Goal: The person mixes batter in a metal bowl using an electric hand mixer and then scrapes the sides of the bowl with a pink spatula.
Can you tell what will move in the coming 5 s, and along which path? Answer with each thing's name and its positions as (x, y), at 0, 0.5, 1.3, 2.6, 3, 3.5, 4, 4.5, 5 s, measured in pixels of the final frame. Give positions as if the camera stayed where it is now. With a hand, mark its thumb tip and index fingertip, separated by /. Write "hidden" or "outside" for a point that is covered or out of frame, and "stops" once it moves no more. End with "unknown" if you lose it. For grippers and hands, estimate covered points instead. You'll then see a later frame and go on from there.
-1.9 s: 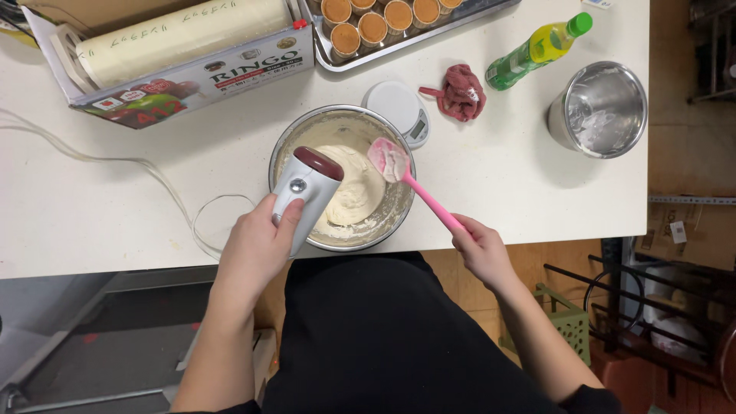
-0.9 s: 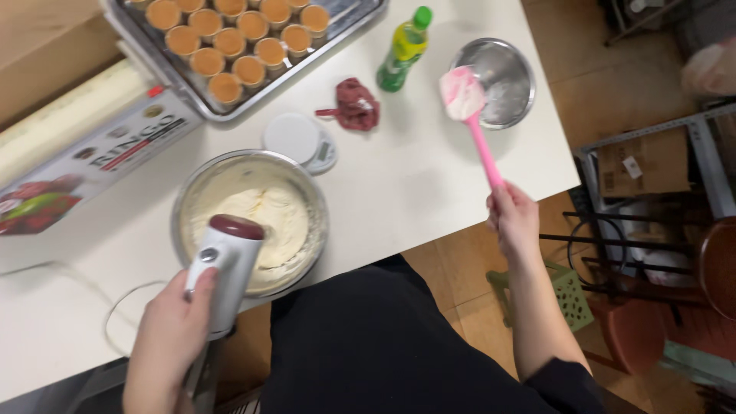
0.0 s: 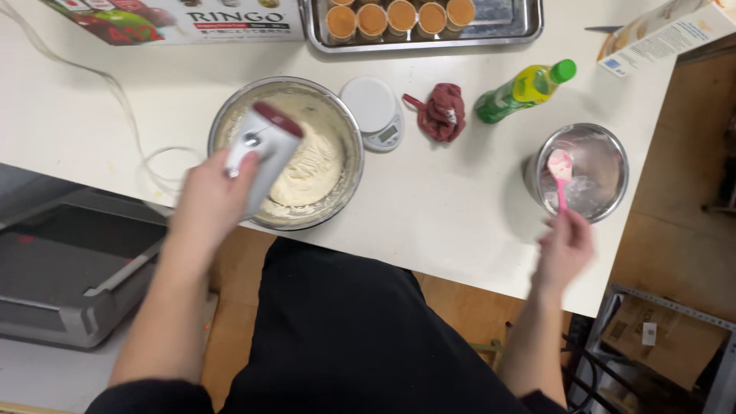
white and maroon electric hand mixer: (262, 155) (189, 131) (220, 151) (204, 115) (184, 123) (181, 181) (212, 117) (234, 138) (207, 147)
left hand: (255, 155)/(247, 163) (203, 141)/(188, 149) (243, 154)/(248, 164) (221, 129)/(218, 134) (199, 136)/(194, 144) (214, 178)/(200, 198) (232, 120)/(211, 128) (231, 134)/(247, 149) (203, 152)/(230, 156)
right hand: (560, 220)/(564, 212) (381, 199)/(384, 193) (359, 210)/(363, 207) (373, 202)/(376, 197) (374, 206)/(376, 201) (381, 200)/(381, 196) (385, 199)/(385, 195) (377, 198)/(378, 194) (381, 203)/(382, 199)

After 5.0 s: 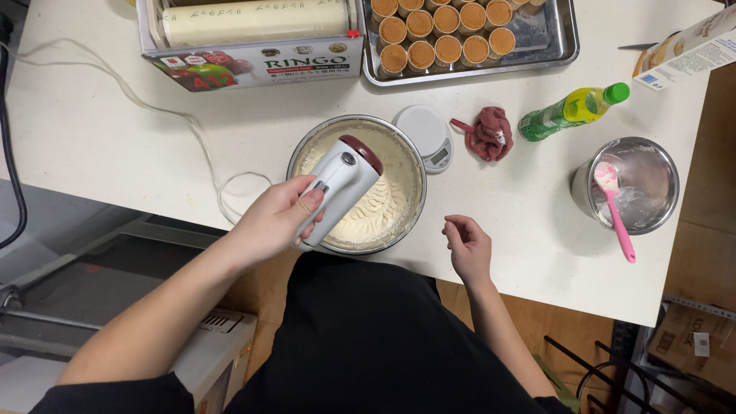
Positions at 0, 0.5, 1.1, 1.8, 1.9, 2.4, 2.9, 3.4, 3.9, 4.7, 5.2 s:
white and maroon electric hand mixer: (339, 186) (337, 186) (266, 199) (208, 170) (224, 178) (219, 189) (207, 171) stops
pink spatula: (614, 212) (614, 212) (614, 212) (614, 212) (614, 212) (614, 212) (614, 212) (657, 217) (451, 207) (347, 198) (376, 172)
large metal mixing bowl with batter: (357, 184) (357, 184) (357, 184) (357, 184) (357, 184) (357, 184) (357, 184) (357, 184) (372, 185) (362, 178) (367, 179)
left hand: (320, 189)/(333, 190) (312, 174)/(323, 196) (259, 242)/(259, 231) (213, 225)/(206, 229) (221, 228)/(216, 228) (232, 218)/(215, 211) (228, 230)/(197, 230) (267, 212)/(282, 204) (307, 214)/(321, 207) (294, 191)/(309, 194) (299, 188)/(314, 191)
right hand: (447, 223)/(446, 220) (449, 224)/(447, 221) (425, 208)/(423, 204) (421, 230)/(421, 226) (416, 234)/(417, 231) (426, 243)/(426, 242) (644, 252)/(658, 256) (664, 246)/(653, 253) (491, 230)/(502, 237) (382, 214)/(380, 204) (411, 197)/(414, 191)

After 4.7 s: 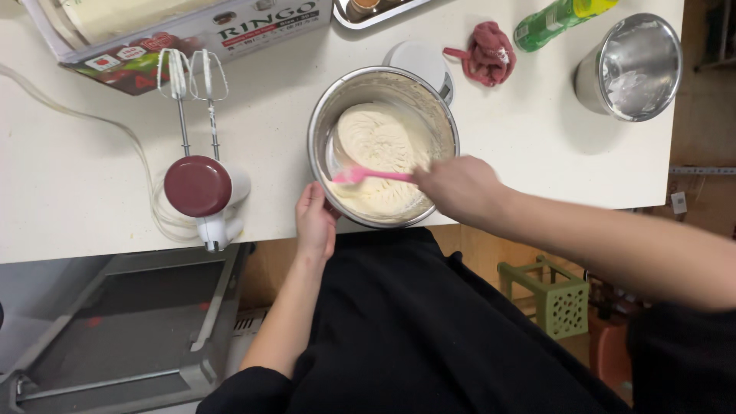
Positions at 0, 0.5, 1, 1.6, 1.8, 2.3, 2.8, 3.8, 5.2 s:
pink spatula: (385, 176) (400, 136) (417, 157) (447, 182) (421, 198) (422, 155) (429, 159) (433, 149) (416, 187)
right hand: (430, 183)/(422, 172) (448, 154)/(446, 146) (472, 166)/(465, 154) (473, 190)/(475, 188) (447, 202)/(443, 215) (472, 183)/(465, 163) (484, 190)/(479, 175) (477, 170)/(468, 156) (440, 201)/(436, 205)

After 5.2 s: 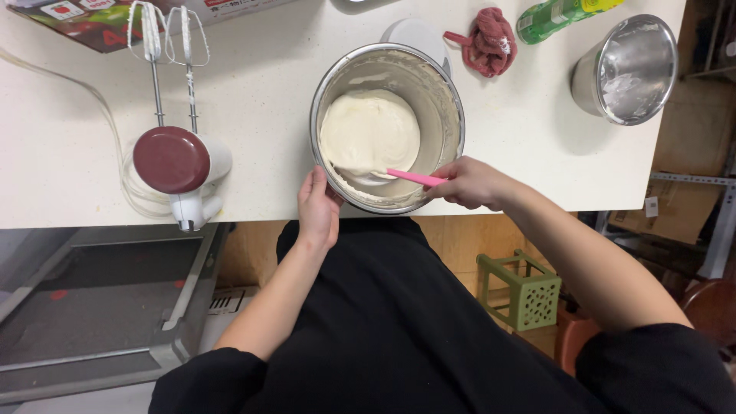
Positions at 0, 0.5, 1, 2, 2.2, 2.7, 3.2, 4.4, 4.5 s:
pink spatula: (406, 176) (433, 150) (429, 167) (402, 155) (425, 163) (432, 165) (450, 130) (410, 181) (400, 156)
left hand: (315, 168)/(333, 162) (309, 173)/(327, 167) (309, 170)/(329, 171) (310, 168)/(330, 172) (308, 169)/(330, 172) (309, 168)/(330, 172) (310, 166)/(329, 164) (305, 152)/(327, 144) (307, 154)/(327, 145)
right hand: (430, 192)/(425, 195) (478, 169)/(475, 180) (471, 190)/(463, 176) (433, 178)/(416, 158) (443, 179)/(429, 164) (479, 182)/(480, 175) (466, 164)/(467, 163) (425, 187)/(431, 195) (420, 168)/(421, 169)

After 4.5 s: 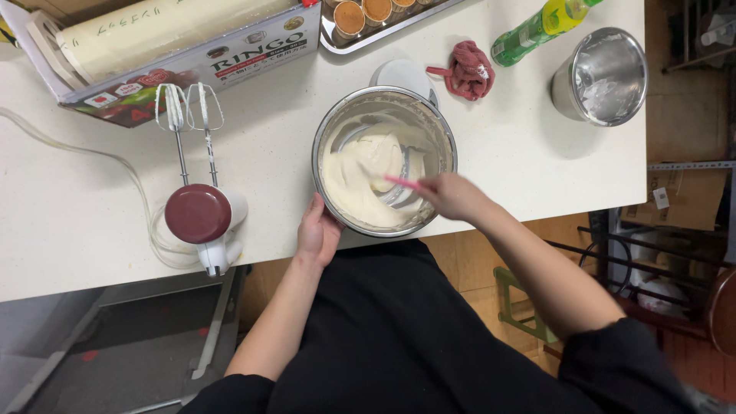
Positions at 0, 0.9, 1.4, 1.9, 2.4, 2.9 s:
pink spatula: (401, 182) (419, 149) (426, 142) (410, 187) stops
left hand: (315, 192)/(333, 182) (316, 195)/(333, 192) (314, 219)/(313, 218) (336, 272)/(338, 272) (315, 294)/(317, 293) (295, 244)/(297, 245)
right hand: (420, 191)/(422, 192) (453, 181)/(448, 169) (472, 172)/(457, 154) (392, 219)/(410, 212) (357, 192)/(379, 202) (568, 99)/(517, 155)

